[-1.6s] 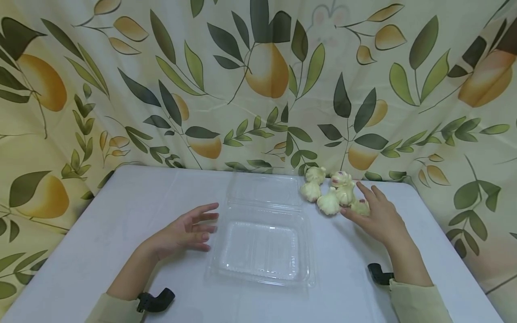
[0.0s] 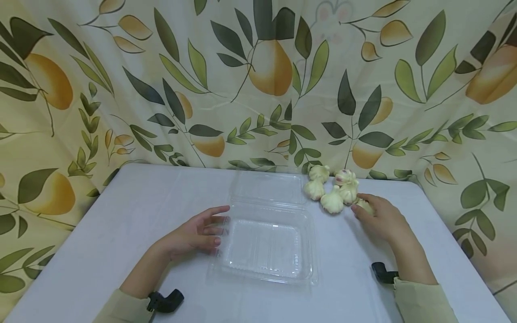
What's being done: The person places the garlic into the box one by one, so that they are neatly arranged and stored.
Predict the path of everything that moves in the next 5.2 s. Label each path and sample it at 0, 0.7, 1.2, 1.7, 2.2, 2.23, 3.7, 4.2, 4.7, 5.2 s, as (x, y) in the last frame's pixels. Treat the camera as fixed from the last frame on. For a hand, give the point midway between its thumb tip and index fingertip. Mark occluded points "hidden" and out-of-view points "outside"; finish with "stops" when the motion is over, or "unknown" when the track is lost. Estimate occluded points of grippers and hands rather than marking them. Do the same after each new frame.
garlic bulb: (364, 207) (366, 209) (369, 203) (369, 197) (361, 192) (360, 192) (334, 202) (333, 202) (329, 203) (323, 206)
right hand: (364, 200) (369, 199) (374, 193) (373, 189) (367, 183) (366, 183) (344, 188) (340, 192) (335, 197) (328, 200)

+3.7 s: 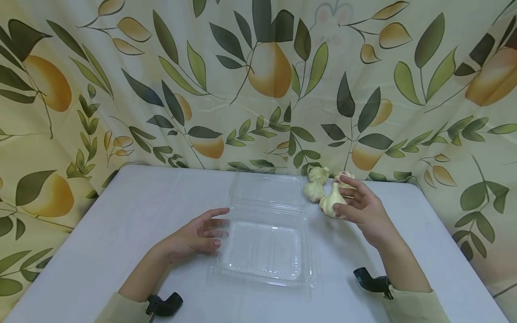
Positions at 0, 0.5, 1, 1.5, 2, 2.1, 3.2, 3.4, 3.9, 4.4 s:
garlic bulb: (334, 204) (333, 204) (329, 205) (322, 208) (317, 211) (316, 211) (299, 223) (296, 226) (287, 232) (284, 237)
right hand: (343, 190) (339, 194) (334, 199) (328, 202) (322, 205) (321, 205) (303, 218) (299, 221) (292, 228) (289, 234)

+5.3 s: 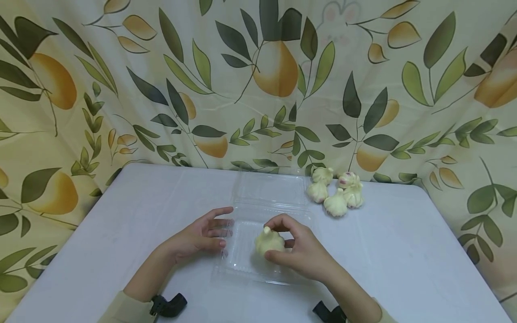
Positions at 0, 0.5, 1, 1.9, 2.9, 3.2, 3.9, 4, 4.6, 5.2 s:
garlic bulb: (270, 244) (257, 241) (257, 243) (253, 253) (243, 258) stops
right hand: (274, 242) (262, 237) (262, 240) (257, 250) (254, 255) (252, 255) (255, 247) (256, 247) (272, 231) (298, 212)

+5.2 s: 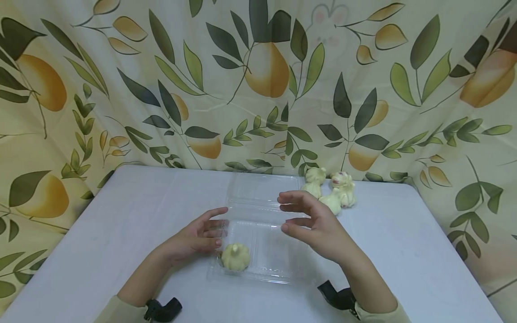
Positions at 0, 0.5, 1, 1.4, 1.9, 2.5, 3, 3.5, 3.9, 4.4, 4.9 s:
right hand: (290, 212) (305, 200) (312, 192) (318, 190) (325, 187) (333, 185) (339, 183) (344, 183) (350, 182) (352, 183) (352, 186)

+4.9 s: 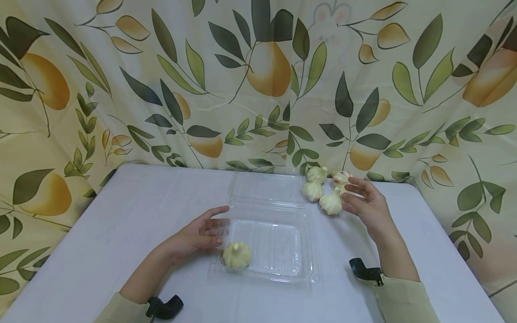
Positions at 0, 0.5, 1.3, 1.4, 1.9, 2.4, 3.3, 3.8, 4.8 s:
garlic bulb: (330, 204) (330, 204) (330, 204) (330, 204) (329, 203) (328, 203) (323, 207) stops
right hand: (354, 186) (353, 188) (349, 191) (348, 191) (343, 193) (340, 194) (330, 203) (328, 205) (327, 208)

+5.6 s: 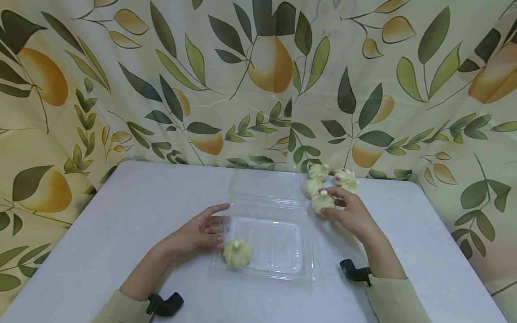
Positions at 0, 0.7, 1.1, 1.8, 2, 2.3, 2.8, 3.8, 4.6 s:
garlic bulb: (323, 203) (325, 199) (323, 198) (318, 198) (317, 198) (314, 200) (308, 202) (295, 208) (290, 209)
right hand: (330, 201) (331, 197) (330, 196) (325, 197) (323, 197) (321, 198) (314, 201) (301, 207) (296, 209)

